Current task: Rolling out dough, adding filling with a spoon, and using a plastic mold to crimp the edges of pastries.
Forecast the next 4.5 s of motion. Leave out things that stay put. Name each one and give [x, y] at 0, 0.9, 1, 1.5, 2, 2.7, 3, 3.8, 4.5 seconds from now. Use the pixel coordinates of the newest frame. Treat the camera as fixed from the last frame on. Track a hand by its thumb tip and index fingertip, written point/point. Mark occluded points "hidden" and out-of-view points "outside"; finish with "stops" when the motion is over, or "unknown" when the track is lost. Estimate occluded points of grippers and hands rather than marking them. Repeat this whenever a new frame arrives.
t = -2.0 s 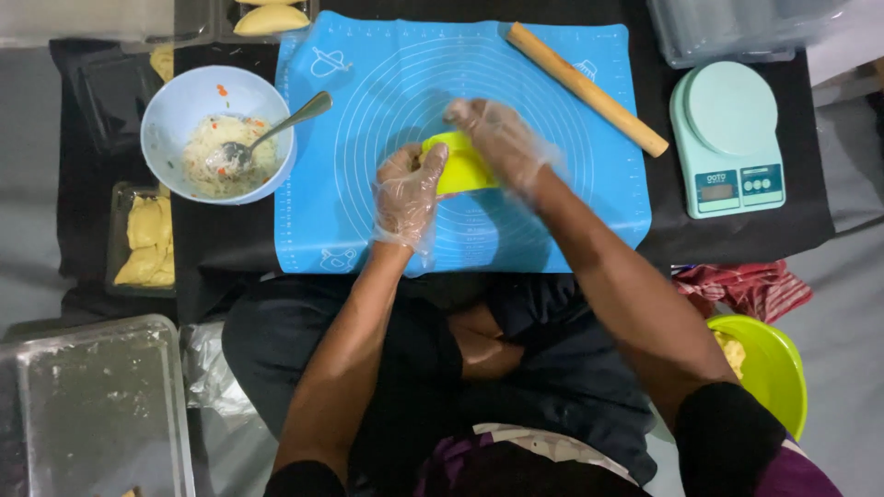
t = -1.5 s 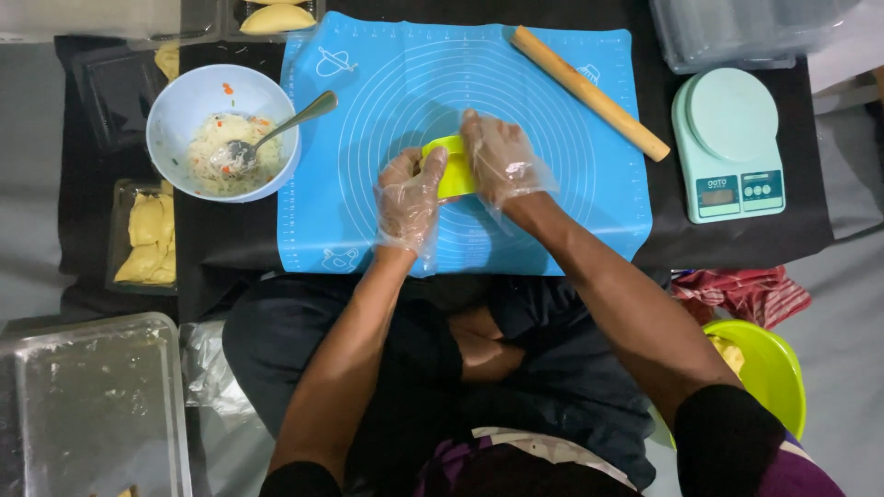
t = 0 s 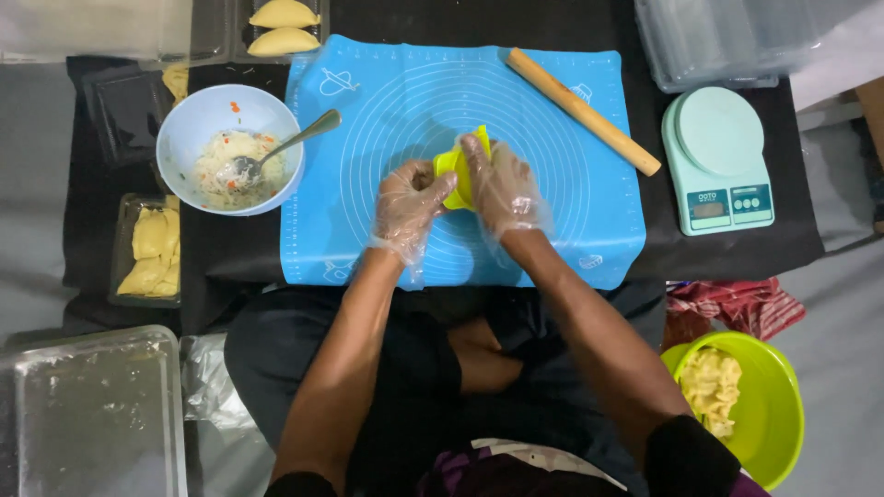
lime-green plastic pastry mold: [463, 171] [460, 161] [455, 162] [445, 161] [453, 173] [452, 183] [451, 177] [436, 179] [423, 170]
left hand: [459, 173]/[444, 174] [465, 169]/[453, 165] [458, 168]/[446, 166] [461, 172]/[446, 170] [456, 170]/[438, 160] [474, 173]/[454, 168] [470, 166]/[448, 164] [459, 157]/[432, 158] [419, 138]/[411, 152]
right hand: [460, 147]/[478, 153] [495, 147]/[499, 115] [488, 136]/[490, 128] [491, 102]/[470, 134] [467, 122]/[471, 119] [449, 137]/[459, 152] [457, 123]/[457, 144] [459, 133]/[462, 128] [433, 222]/[461, 178]

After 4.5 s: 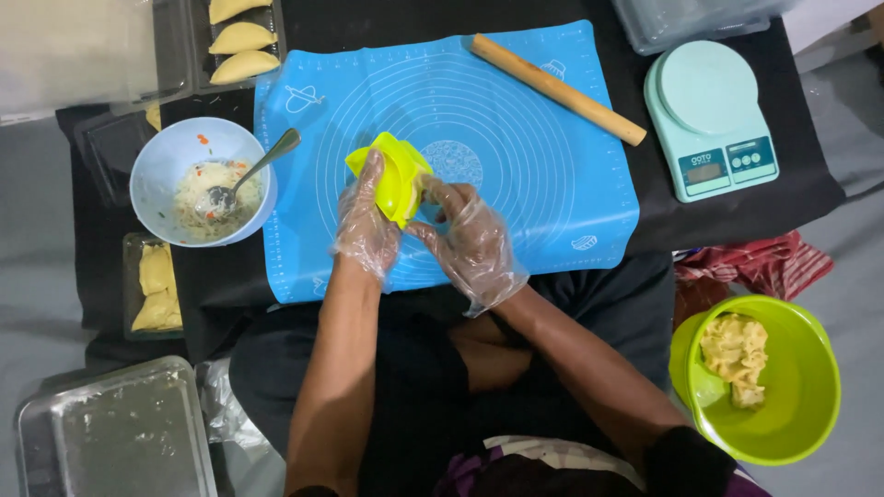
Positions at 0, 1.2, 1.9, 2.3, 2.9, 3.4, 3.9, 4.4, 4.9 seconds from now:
lime-green plastic pastry mold: [392, 175] [392, 178] [394, 176] [394, 181] [422, 205] [414, 203] [423, 208] [432, 231] [431, 247]
small scrap of dough: hidden [419, 228] [419, 219] [466, 181] [467, 179] [464, 188] [462, 196] [460, 204] [454, 217]
left hand: [377, 145]/[381, 158] [379, 145]/[381, 155] [390, 155]/[375, 161] [381, 145]/[380, 153] [430, 165]/[410, 167] [417, 167]/[402, 172] [431, 182]/[423, 181] [423, 217]/[434, 216] [432, 232]/[445, 232]
right hand: [402, 229]/[422, 180] [420, 233]/[417, 224] [412, 220]/[422, 213] [460, 187]/[465, 177] [450, 180]/[450, 169] [439, 223]/[438, 182] [448, 201]/[450, 193] [473, 209]/[459, 198] [461, 228]/[457, 216]

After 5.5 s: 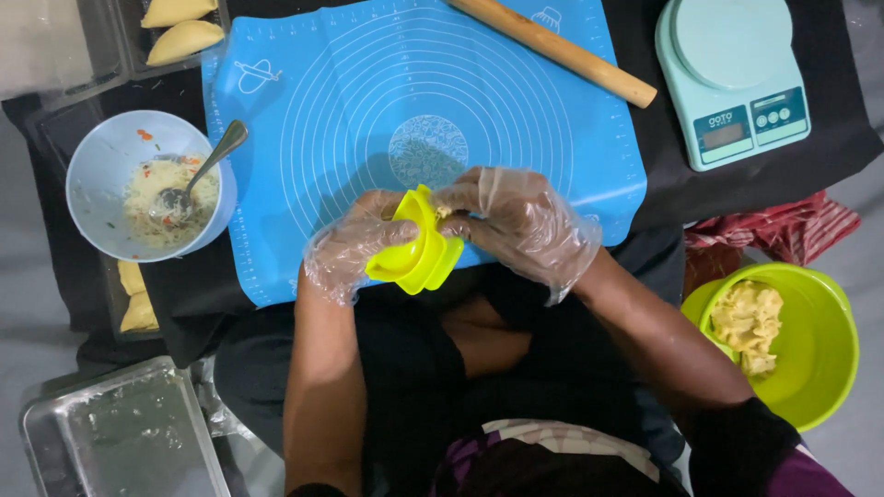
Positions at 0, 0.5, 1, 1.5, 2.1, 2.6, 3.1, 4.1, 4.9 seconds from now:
lime-green plastic pastry mold: [416, 243] [399, 239] [407, 242] [502, 272] [493, 284] [473, 284] [472, 282] [482, 287] [438, 249]
small scrap of dough: [442, 210] [522, 180] hidden hidden hidden hidden hidden hidden hidden
left hand: [409, 234]/[433, 228] [403, 231]/[407, 218] [400, 259]/[398, 214] [511, 256]/[497, 248] [496, 265]/[483, 258] [478, 263]/[468, 262] [463, 254]/[452, 256] [468, 240]/[481, 252] [337, 240]/[435, 210]
right hand: [440, 229]/[436, 211] [530, 189]/[522, 185] outside [787, 304]/[802, 311] [514, 222]/[507, 242] [484, 232]/[481, 211] [520, 283]/[504, 271] [488, 298]/[486, 261] [451, 291]/[470, 249]

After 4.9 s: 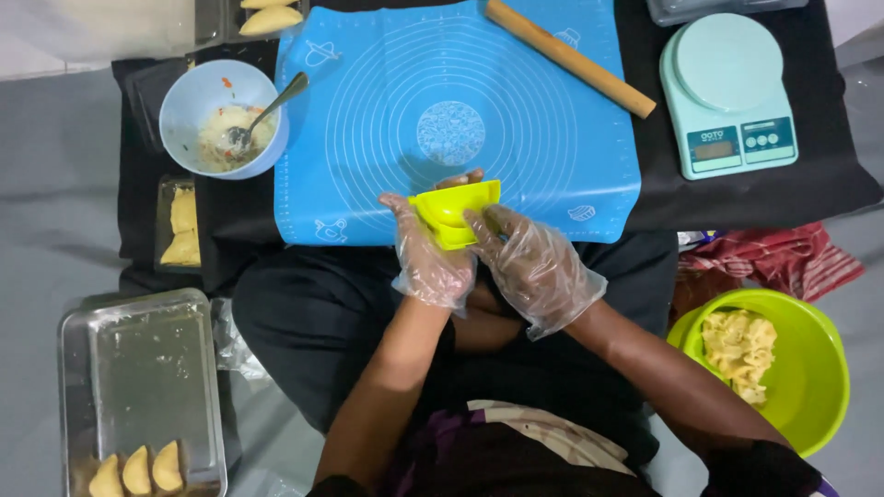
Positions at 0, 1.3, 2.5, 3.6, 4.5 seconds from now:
lime-green plastic pastry mold: [456, 213] [439, 188] [438, 188] [443, 197] [426, 191]
clear plastic clamshell container: hidden outside outside outside [442, 38]
left hand: [374, 200]/[458, 183] [375, 142]/[451, 154] [375, 139]/[446, 156] [381, 149]/[449, 164] [369, 152]/[431, 164]
right hand: [462, 244]/[483, 212] outside outside outside outside

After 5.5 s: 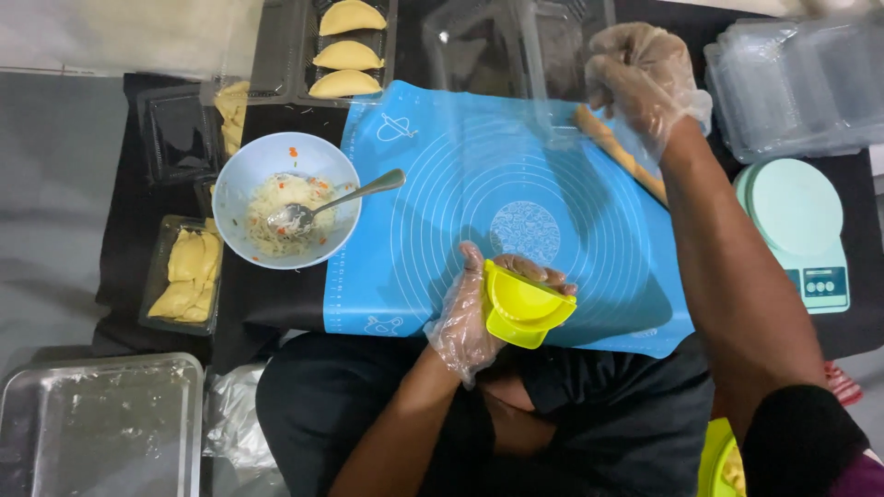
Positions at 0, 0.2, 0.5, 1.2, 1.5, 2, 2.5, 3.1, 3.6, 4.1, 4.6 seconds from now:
lime-green plastic pastry mold: [526, 305] [526, 305] [532, 310] [529, 304] [524, 300] [490, 286] [485, 279] [492, 262] [495, 252] stops
clear plastic clamshell container: [518, 66] [482, 51] [430, 49] [423, 59] [420, 71] stops
left hand: [455, 246]/[529, 274] [458, 248]/[535, 276] [461, 250]/[536, 280] [454, 246]/[538, 277] [450, 245]/[529, 271] [410, 248]/[493, 249] [415, 246]/[468, 247] [413, 253]/[487, 247] [429, 248]/[479, 246] [442, 247]/[481, 248] [447, 249]/[485, 250]
right hand: [599, 71]/[591, 66] [560, 37]/[565, 22] [486, 44]/[487, 33] [470, 49]/[493, 48] [493, 57]/[518, 27] [506, 341]/[503, 289] [505, 308]/[501, 289] [512, 226]/[504, 203] [510, 277]/[507, 268] [488, 295]/[490, 269] [495, 303]/[490, 269]

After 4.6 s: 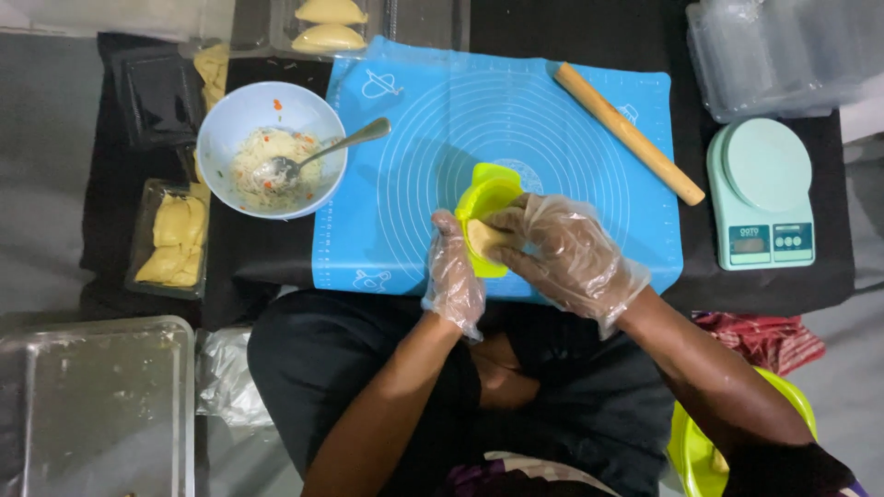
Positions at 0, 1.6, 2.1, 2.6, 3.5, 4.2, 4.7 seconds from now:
lime-green plastic pastry mold: [490, 217] [504, 244] [514, 255] [509, 230] [510, 216] [515, 225] [463, 204]
crimped half-moon pastry: [489, 239] outside outside outside outside stops
clear plastic clamshell container: [412, 30] [412, 30] [412, 30] [412, 30] outside outside [441, 2]
left hand: [440, 209]/[476, 213] [482, 232]/[510, 235] [485, 235]/[516, 241] [448, 222]/[497, 220] [444, 210]/[506, 208] [489, 228]/[492, 223] [471, 186]/[450, 195]
right hand: [490, 257]/[485, 224] outside [455, 26]/[471, 30] outside outside outside [615, 260]/[620, 249]

